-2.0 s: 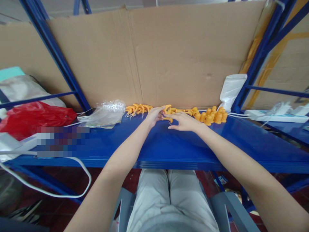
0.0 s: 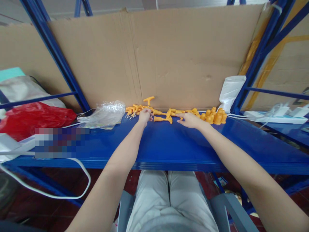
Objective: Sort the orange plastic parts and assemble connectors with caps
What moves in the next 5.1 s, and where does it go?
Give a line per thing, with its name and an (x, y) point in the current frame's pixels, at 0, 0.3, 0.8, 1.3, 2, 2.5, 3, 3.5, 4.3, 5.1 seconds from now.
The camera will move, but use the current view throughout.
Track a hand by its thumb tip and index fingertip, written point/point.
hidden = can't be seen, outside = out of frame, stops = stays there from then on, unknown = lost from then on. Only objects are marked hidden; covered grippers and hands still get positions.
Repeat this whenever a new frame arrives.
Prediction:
orange T-handle corkscrew: (149, 102) (144, 109) (142, 108) (142, 108) (142, 109) hidden hidden hidden hidden hidden
orange T-handle corkscrew: (169, 120) (169, 120) (169, 120) (169, 120) (169, 120) (175, 123) (175, 106) (174, 108) (169, 107) (165, 104)
orange flared corkscrew cap: (158, 119) (158, 119) (158, 119) (158, 119) (158, 119) (168, 121) (171, 118) (178, 122) (177, 112) (177, 107)
left hand: (150, 111)/(152, 110) (147, 114)/(148, 113) (143, 116)/(144, 112) (144, 116)/(142, 111) (150, 113)/(148, 107) (168, 123)/(171, 122) (173, 113)/(174, 111) (175, 114)/(175, 114) (166, 109)/(168, 107) (163, 104)/(165, 104)
right hand: (177, 120)/(172, 115) (177, 122)/(171, 117) (177, 123)/(172, 119) (177, 123)/(172, 120) (177, 124)/(172, 121) (176, 124)/(171, 122) (175, 111)/(171, 113) (174, 110)/(172, 114) (175, 110)/(177, 114) (177, 104)/(180, 109)

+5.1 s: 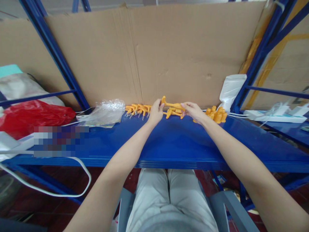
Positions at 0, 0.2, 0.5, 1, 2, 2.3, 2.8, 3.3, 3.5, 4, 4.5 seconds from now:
orange T-handle corkscrew: (165, 102) (166, 103) (167, 104) (166, 103) (170, 106) stops
orange flared corkscrew cap: (177, 106) (179, 107) (181, 108) (182, 106) (183, 110) (183, 109) (182, 110) (181, 110) (182, 110) (182, 113) (181, 113)
left hand: (164, 103)/(165, 103) (164, 103)/(166, 103) (164, 104)/(166, 104) (165, 100)/(165, 104) (171, 106)/(170, 109) (172, 104)/(170, 108) (171, 104)/(169, 109) (171, 105)/(169, 110) (172, 104)/(169, 109) (173, 106)/(170, 110) (171, 108)/(170, 110)
right hand: (177, 103)/(180, 108) (176, 106)/(181, 109) (174, 109)/(179, 112) (174, 108)/(177, 111) (184, 111)/(184, 111) (184, 111)/(184, 110) (185, 111)/(185, 110) (184, 111)/(184, 110) (183, 112)/(184, 111) (181, 116)/(182, 114) (182, 115)/(183, 113)

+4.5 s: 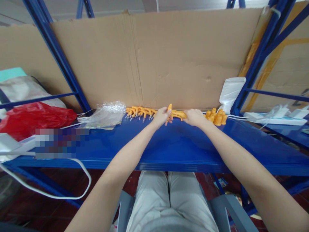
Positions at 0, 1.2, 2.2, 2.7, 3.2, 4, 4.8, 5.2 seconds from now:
orange flared corkscrew cap: (182, 115) (181, 114) (181, 118) (181, 116) (181, 116) (179, 114) (189, 112) (194, 115)
left hand: (172, 110)/(171, 112) (173, 110)/(170, 113) (174, 113)/(173, 114) (174, 112)/(172, 114) (173, 111)/(172, 113) (165, 108)/(167, 110) (163, 106)/(164, 110) (163, 106)/(164, 110)
right hand: (182, 117)/(184, 115) (182, 117)/(183, 115) (180, 121)/(181, 123) (181, 119)/(180, 121) (182, 117)/(182, 117) (177, 115)/(178, 113) (186, 114)/(187, 112) (189, 118)/(191, 117)

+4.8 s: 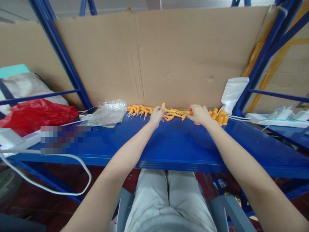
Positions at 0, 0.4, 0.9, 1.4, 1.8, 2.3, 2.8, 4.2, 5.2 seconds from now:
orange T-handle corkscrew: (165, 109) (166, 109) (166, 110) (169, 112) (171, 112) (180, 108) (182, 109) (142, 110) hidden
orange flared corkscrew cap: (190, 112) (195, 115) (199, 124) hidden hidden hidden hidden hidden hidden
left hand: (164, 105)/(165, 109) (164, 105)/(165, 109) (165, 106)/(166, 109) (167, 107)/(167, 111) (167, 106)/(167, 110) (172, 113)/(172, 111) (178, 119)/(177, 121) (146, 114)/(147, 113) (172, 124)/(175, 121)
right hand: (187, 114)/(188, 112) (190, 118)/(192, 117) (198, 121)/(198, 119) (176, 118)/(168, 113) (172, 123)/(163, 115) (177, 117)/(174, 109) (180, 118)/(176, 108) (188, 122)/(182, 120) (185, 122)/(180, 120)

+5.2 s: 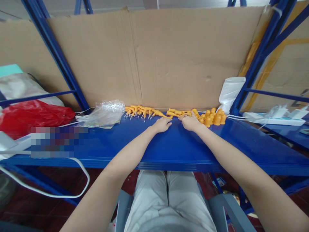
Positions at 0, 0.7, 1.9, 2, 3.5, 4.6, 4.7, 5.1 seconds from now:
orange T-handle corkscrew: (169, 118) (171, 122) (167, 106) (166, 105) (163, 108) (154, 109) stops
orange flared corkscrew cap: (158, 113) (159, 115) (179, 110) (179, 109) (177, 108) (189, 109) (190, 109) (191, 113)
left hand: (171, 124)/(173, 121) (172, 126)/(173, 121) (164, 102)/(166, 106) (167, 104)/(167, 108) (162, 105)/(163, 109) (152, 105)/(153, 107) stops
right hand: (184, 121)/(178, 120) (182, 122)/(177, 120) (178, 112)/(179, 109) (179, 111)/(180, 108) (180, 110)/(177, 107) (186, 111)/(189, 111) (187, 112)/(189, 112) (189, 116)/(189, 113)

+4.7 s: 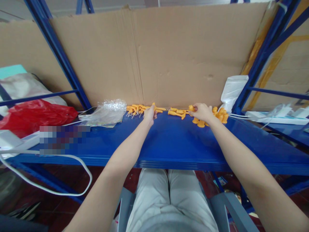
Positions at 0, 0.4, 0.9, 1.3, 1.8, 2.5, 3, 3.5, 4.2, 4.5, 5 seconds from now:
orange T-handle corkscrew: (155, 108) (156, 108) (157, 109) (160, 110) (167, 110) (173, 109) (182, 105) (173, 100) (145, 108) (147, 107) (149, 108)
orange flared corkscrew cap: (192, 108) (193, 112) (193, 120) (194, 120) hidden hidden hidden hidden hidden hidden hidden
left hand: (154, 104)/(155, 106) (155, 104)/(155, 107) (156, 105)/(156, 108) (159, 105)/(158, 109) (165, 109)/(167, 111) (169, 105)/(171, 108) (182, 121)/(181, 122) (176, 113)/(176, 113) (149, 114)/(149, 113) (149, 113)/(149, 112) (148, 112)/(147, 108)
right hand: (189, 111)/(191, 111) (191, 115)/(191, 112) (194, 119)/(191, 115) (196, 120)/(191, 117) (185, 113)/(178, 108) (176, 117)/(167, 111) (181, 113)/(177, 105) (183, 113)/(179, 103) (184, 119)/(179, 116) stops

